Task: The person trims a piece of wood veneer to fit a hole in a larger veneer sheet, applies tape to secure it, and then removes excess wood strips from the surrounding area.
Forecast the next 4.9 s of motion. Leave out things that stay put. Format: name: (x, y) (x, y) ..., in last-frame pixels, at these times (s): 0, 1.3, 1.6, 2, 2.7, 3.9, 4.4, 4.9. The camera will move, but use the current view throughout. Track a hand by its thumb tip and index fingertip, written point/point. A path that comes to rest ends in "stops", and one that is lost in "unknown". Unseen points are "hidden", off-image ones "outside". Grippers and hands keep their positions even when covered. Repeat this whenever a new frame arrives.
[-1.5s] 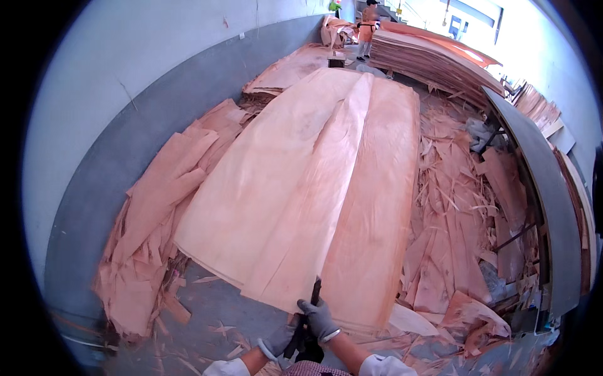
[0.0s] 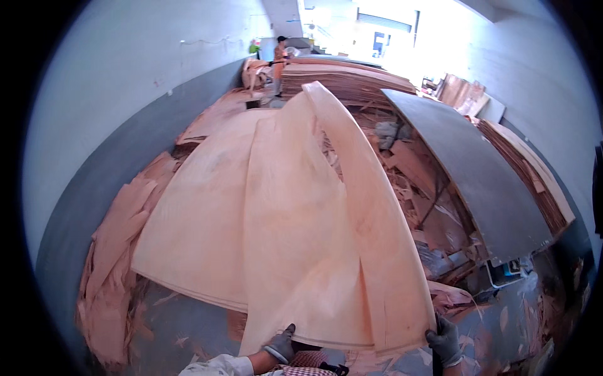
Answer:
large pale veneer sheet with a hole: (316, 230) (508, 196) (507, 195) (502, 191) (509, 198) (501, 193) stops
black utility knife: (438, 324) (557, 265) (556, 247) (551, 236) (547, 248) (550, 256) (542, 250) (545, 243)
long blue and silver rod: (437, 362) (538, 311) (543, 291) (542, 276) (532, 280) (526, 188) (509, 183) (510, 186)
left hand: (294, 325)/(305, 326) (511, 251)/(509, 250) (515, 242)/(513, 241) (507, 243)/(504, 243) (508, 260)/(503, 260) (501, 254)/(497, 255) (499, 262)/(493, 263) (503, 256)/(498, 256)
right hand: (429, 332)/(429, 323) (554, 268)/(551, 266) (553, 252)/(550, 253) (548, 240)/(546, 241) (545, 249)/(543, 250) (549, 258)/(548, 257) (541, 253)/(540, 247) (545, 244)/(543, 240)

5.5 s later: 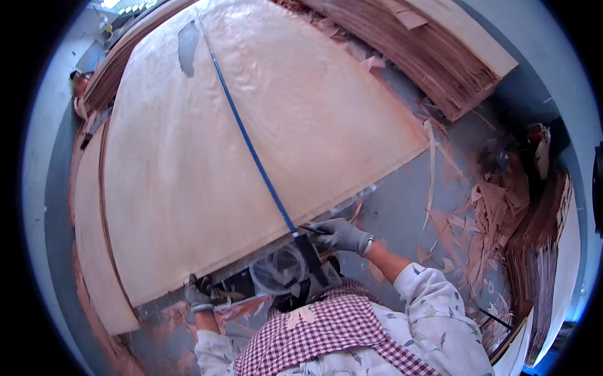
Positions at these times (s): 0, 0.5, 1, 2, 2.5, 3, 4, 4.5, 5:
large pale veneer sheet with a hole: (236, 113) (233, 128) (244, 119) (214, 52) stops
black utility knife: (315, 229) (380, 185) (385, 193) (450, 252) (476, 191) (472, 140) (469, 75) (442, 75) (411, 50)
white tape strip: (369, 189) (368, 190) (379, 190) (457, 233) (479, 170) (471, 113) (456, 67) (434, 69) (413, 80)
left hand: (189, 275)/(193, 276) (185, 275)/(189, 277) (188, 270)/(196, 272) (432, 233)/(431, 237) (460, 161)/(464, 172) (456, 109)/(453, 109) (386, 48)/(383, 48) (301, 45)/(287, 40) (304, 39)/(287, 41)
right hand: (315, 236)/(314, 230) (370, 194)/(370, 188) (380, 197)/(378, 196) (454, 255)/(455, 246) (480, 194)/(478, 182) (475, 141)/(472, 133) (472, 76)/(467, 76) (442, 77)/(437, 77) (380, 91)/(377, 94)

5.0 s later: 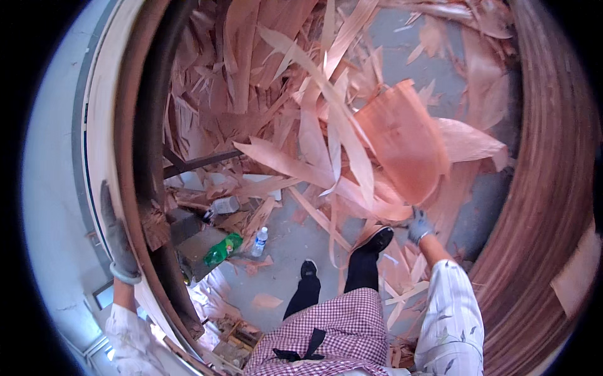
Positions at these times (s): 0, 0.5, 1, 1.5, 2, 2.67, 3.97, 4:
black utility knife: (397, 375) (476, 302) (540, 142) hidden hidden (110, 27) hidden hidden
white tape strip: (388, 330) (418, 273) hidden hidden hidden hidden hidden hidden
orange veneer piece: (405, 146) (412, 154) (433, 148) (469, 1) hidden (172, 26) hidden hidden
left hand: (116, 218)/(106, 189) (122, 218)/(107, 191) (145, 213)/(126, 184) (148, 220)/(133, 188) (70, 87)/(84, 72) (91, 106)/(110, 96) unknown
right hand: (411, 228)/(408, 221) (405, 234)/(403, 232) (522, 177)/(511, 169) unknown

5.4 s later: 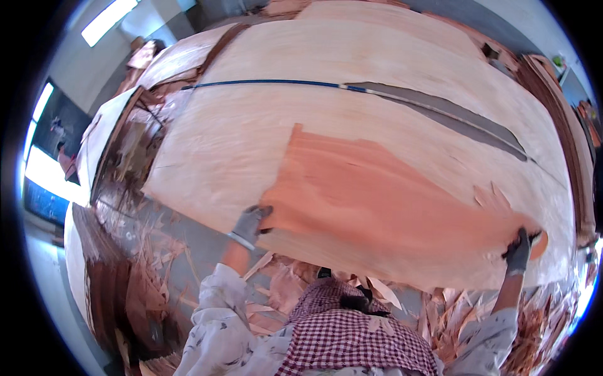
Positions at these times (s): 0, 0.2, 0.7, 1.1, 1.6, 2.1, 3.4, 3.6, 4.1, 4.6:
black utility knife: (533, 236) (559, 191) (512, 292) (545, 245) (497, 238) (501, 172) (479, 255) (484, 254) (489, 250) (491, 247)
orange veneer piece: (377, 197) (389, 198) (368, 254) (368, 266) (346, 197) (344, 191) (360, 221) (348, 211) (349, 213) (379, 161)
left hand: (262, 214)/(264, 209) (251, 209)/(253, 202) (221, 254)/(220, 233) (192, 176)/(200, 170) (241, 215)/(239, 206) (221, 237)/(221, 243) (233, 231)/(232, 231) (232, 223)/(222, 222) (234, 215)/(228, 217) (214, 122)/(216, 120)
right hand: (521, 226)/(522, 225) (543, 196)/(554, 185) (501, 290)/(508, 284) (535, 249)/(536, 241) (487, 247)/(486, 240) (504, 189)/(500, 172) (483, 259)/(482, 254) (487, 259)/(485, 253) (491, 251)/(492, 249) (492, 249)/(492, 246)

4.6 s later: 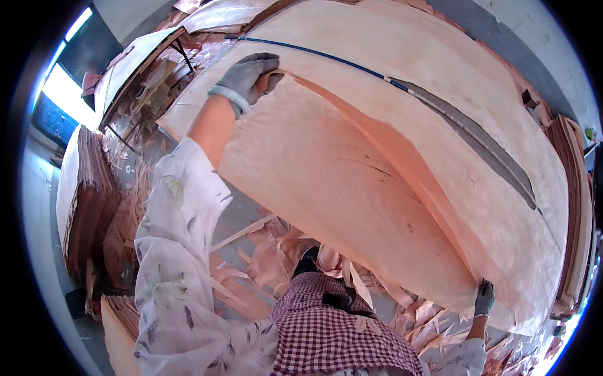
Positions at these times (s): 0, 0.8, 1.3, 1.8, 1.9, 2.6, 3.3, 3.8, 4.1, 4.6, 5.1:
black utility knife: (483, 283) (487, 285) (489, 279) (348, 164) (329, 150) (333, 187) (396, 251) (422, 263) (460, 278) (509, 281) (415, 182)
orange veneer piece: (405, 164) (372, 210) (365, 209) (385, 207) (393, 211) (370, 222) stops
left hand: (274, 62)/(276, 61) (254, 176)/(254, 175) (255, 179)/(254, 175) (304, 159)/(302, 138) (306, 159)/(304, 137) (301, 156)/(302, 137) (346, 205)/(357, 184) (405, 243)/(417, 225) (406, 246)/(416, 227) (406, 251)/(414, 232) (372, 199)/(371, 183)
right hand: (483, 285)/(484, 283) (486, 286)/(488, 282) (486, 292)/(490, 285) (348, 176)/(354, 185) (331, 161)/(337, 169) (340, 203)/(343, 202) (408, 262)/(406, 258) (435, 275)/(431, 271) (471, 286)/(467, 284) (511, 281)/(512, 280) (424, 195)/(426, 197)

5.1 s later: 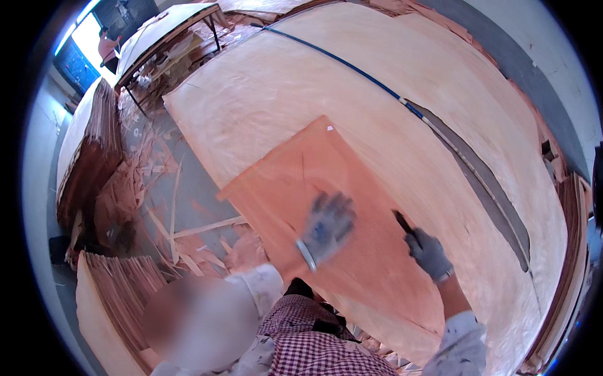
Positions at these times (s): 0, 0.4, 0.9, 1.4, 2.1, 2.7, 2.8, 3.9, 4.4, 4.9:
black utility knife: (403, 223) (315, 156) (381, 193) (436, 259) (454, 345) (478, 333) (483, 323) (418, 286) (432, 293) (424, 286)
thin orange veneer offcut: hidden hidden hidden hidden (469, 338) (474, 319) (472, 306) (368, 339) stops
wide orange veneer offcut: hidden hidden hidden hidden hidden hidden hidden (272, 195) (255, 189) (251, 277)
left hand: (351, 231)/(354, 213) (313, 172)/(302, 139) (312, 173)/(305, 143) (372, 222)/(382, 203) (398, 275)/(412, 255) (398, 274)/(413, 255) (397, 272)/(413, 255) (403, 252)/(422, 223) (187, 224)/(178, 205) (225, 279)/(231, 267)
right hand: (408, 239)/(411, 241) (328, 162)/(334, 160) (391, 203)/(396, 202) (440, 271)/(444, 271) (453, 353)/(455, 352) (467, 342)/(484, 331) (474, 331)/(490, 322) (416, 296)/(421, 298) stops

